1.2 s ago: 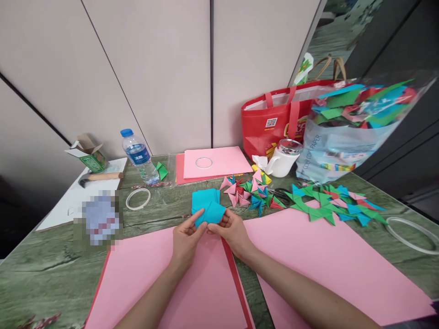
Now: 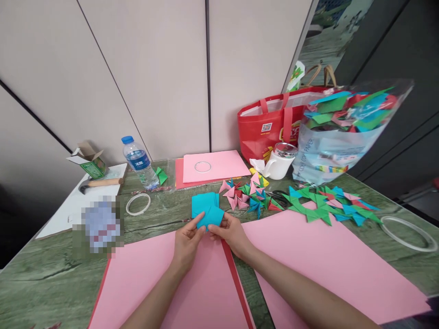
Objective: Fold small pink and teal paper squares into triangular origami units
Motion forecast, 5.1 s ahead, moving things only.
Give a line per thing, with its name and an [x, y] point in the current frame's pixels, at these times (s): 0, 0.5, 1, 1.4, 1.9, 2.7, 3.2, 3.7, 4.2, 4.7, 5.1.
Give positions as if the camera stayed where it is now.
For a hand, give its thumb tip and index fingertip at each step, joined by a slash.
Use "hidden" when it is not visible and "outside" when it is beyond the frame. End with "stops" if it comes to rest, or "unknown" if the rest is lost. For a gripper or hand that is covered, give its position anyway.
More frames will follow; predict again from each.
teal origami paper: [211, 218] [209, 217] [210, 231] [208, 228] [205, 227] [206, 225] [208, 219] stops
right hand: [210, 227]/[211, 220] [213, 227]/[211, 214] [214, 220]/[216, 217] [215, 222]/[210, 220] [210, 239]/[208, 229] [211, 234]/[210, 229] [212, 225]/[218, 224] [212, 225]/[217, 223] [212, 224]/[212, 223] [212, 224]/[212, 223] [212, 228]/[210, 220]

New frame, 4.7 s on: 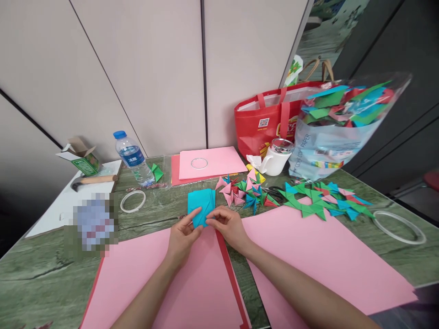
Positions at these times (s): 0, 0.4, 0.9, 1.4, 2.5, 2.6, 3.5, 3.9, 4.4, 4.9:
left hand: [206, 225]/[200, 206] [202, 222]/[196, 208] [202, 222]/[196, 206] [204, 225]/[200, 209] [202, 223]/[196, 206] [201, 223]/[194, 205] [196, 218]/[190, 203] [200, 221]/[201, 218] [201, 224]/[201, 219] [201, 225]/[202, 219]
right hand: [207, 220]/[207, 219] [207, 224]/[205, 216] [207, 225]/[206, 216] [207, 223]/[207, 218] [212, 221]/[206, 215] [211, 221]/[206, 215] [211, 222]/[206, 218] [212, 216]/[211, 208] [210, 223]/[208, 218] [209, 224]/[208, 219]

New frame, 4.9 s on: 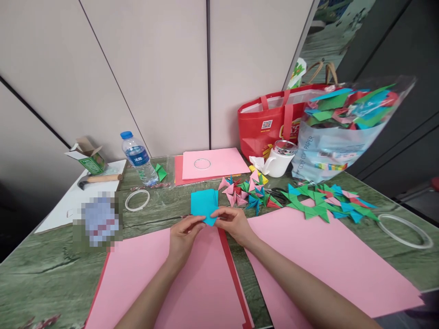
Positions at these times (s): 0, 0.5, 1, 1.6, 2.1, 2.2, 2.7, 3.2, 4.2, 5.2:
teal origami paper: [210, 219] [200, 214] [208, 222] [206, 213] [207, 215] [207, 215] [207, 216] stops
left hand: [204, 224]/[205, 218] [200, 222]/[203, 216] [205, 224]/[206, 222] [207, 221]/[197, 204] [207, 221]/[205, 218] [207, 220]/[206, 218] stops
right hand: [212, 223]/[212, 218] [211, 226]/[210, 214] [210, 225]/[210, 222] [210, 221]/[214, 207] [209, 220]/[213, 217] [209, 220]/[212, 217] [209, 220]/[214, 223] [208, 223]/[210, 224] [209, 225]/[209, 214] [212, 224]/[210, 213]

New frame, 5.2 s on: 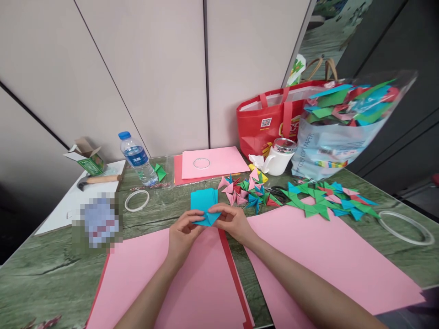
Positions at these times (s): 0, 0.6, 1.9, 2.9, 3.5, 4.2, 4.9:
teal origami paper: [208, 218] [208, 218] [206, 223] [213, 231] [207, 225] [210, 221] [206, 223]
right hand: [211, 224]/[209, 213] [211, 226]/[213, 222] [211, 222]/[209, 223] [215, 216]/[207, 216] [208, 226]/[206, 217] [209, 223]/[207, 219] [210, 220]/[211, 221]

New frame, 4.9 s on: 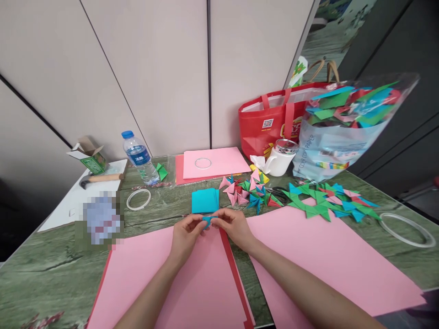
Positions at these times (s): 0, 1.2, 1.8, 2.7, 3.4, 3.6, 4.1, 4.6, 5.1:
teal origami paper: [205, 201] [205, 201] [205, 201] [205, 201] [205, 201] [205, 201] [205, 202] [199, 211] [201, 218]
left hand: [209, 222]/[207, 221] [212, 224]/[214, 225] [215, 228]/[213, 232] [205, 221]/[204, 224] [203, 225]/[205, 216] [202, 224]/[204, 213] [198, 217]/[195, 204] [186, 210]/[186, 195] [188, 207]/[205, 206]
right hand: [211, 219]/[213, 221] [213, 216]/[211, 216] [210, 223]/[214, 224] [209, 220]/[215, 228] [213, 217]/[206, 206] [214, 214]/[207, 209] [224, 205]/[218, 204] [213, 228]/[205, 228] [214, 220]/[212, 222]

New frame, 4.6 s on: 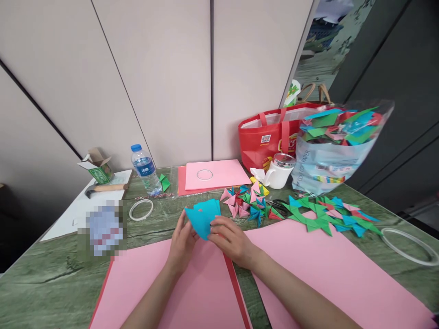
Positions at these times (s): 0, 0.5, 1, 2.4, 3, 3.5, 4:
teal origami paper: [202, 222] [204, 229] [206, 227] [206, 230] [207, 229] [207, 231] [209, 234]
left hand: [190, 220]/[190, 206] [191, 218]/[207, 217] [205, 232]/[203, 216] [205, 230]/[201, 222] [204, 229]/[200, 221] [205, 230]/[201, 223] [208, 232]/[204, 226]
right hand: [215, 239]/[207, 239] [216, 231]/[214, 233] [218, 225]/[216, 223] [216, 227]/[214, 224] [216, 227]/[215, 223] [216, 227]/[215, 224] [215, 229]/[212, 227]

